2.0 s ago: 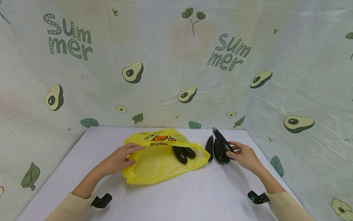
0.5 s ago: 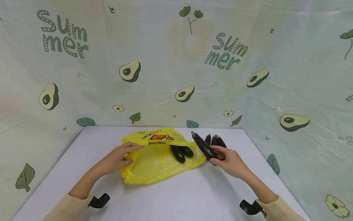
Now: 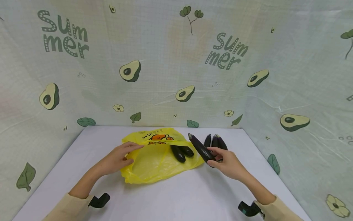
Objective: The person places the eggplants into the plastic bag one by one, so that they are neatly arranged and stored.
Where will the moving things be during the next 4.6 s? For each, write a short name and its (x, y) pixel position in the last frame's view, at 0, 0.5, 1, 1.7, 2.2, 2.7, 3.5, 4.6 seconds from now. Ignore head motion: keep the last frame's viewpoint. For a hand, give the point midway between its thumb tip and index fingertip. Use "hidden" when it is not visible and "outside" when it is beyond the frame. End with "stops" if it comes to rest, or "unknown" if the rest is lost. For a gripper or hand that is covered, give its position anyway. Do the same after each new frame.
dark purple eggplant: (201, 149) (197, 152) (193, 156) (186, 160) (183, 161) (180, 159) (176, 158) (172, 158)
right hand: (209, 158) (205, 160) (201, 164) (195, 170) (190, 170) (186, 168) (179, 165) (175, 167)

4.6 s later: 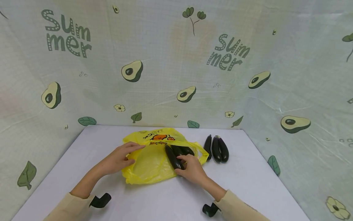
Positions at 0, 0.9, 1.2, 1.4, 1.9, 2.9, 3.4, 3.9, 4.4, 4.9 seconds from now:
right hand: (176, 167) (175, 165) (174, 164) (174, 164) (172, 162) (172, 160) (173, 160) (180, 157) (194, 152) (206, 150)

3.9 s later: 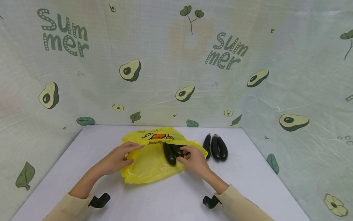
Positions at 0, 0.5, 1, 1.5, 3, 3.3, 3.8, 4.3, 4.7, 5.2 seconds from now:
right hand: (179, 156) (193, 151) (205, 149) (215, 147) (226, 150) (226, 151) (229, 151) stops

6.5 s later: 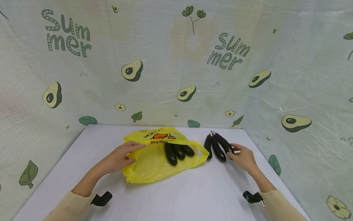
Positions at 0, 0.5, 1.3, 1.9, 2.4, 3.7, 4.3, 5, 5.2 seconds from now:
dark purple eggplant: (223, 142) (219, 146) (210, 151) (198, 159) (184, 162) (165, 153) stops
right hand: (232, 151) (228, 154) (220, 161) (207, 168) (193, 171) (169, 163) stops

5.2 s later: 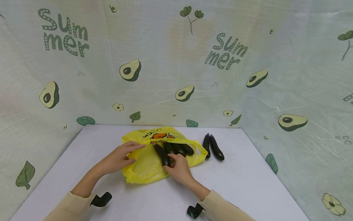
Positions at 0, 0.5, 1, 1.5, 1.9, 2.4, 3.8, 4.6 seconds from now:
right hand: (166, 163) (163, 161) (162, 159) (162, 158) (162, 158) (162, 159) (192, 150) (216, 148)

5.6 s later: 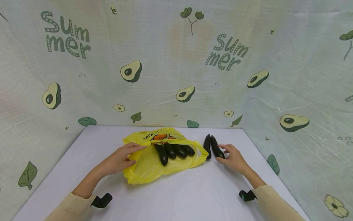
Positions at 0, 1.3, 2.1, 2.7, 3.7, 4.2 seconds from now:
dark purple eggplant: (216, 148) (217, 148) (217, 148) (219, 147) (206, 147) (198, 150)
right hand: (220, 154) (220, 155) (222, 154) (223, 153) (213, 155) (204, 158)

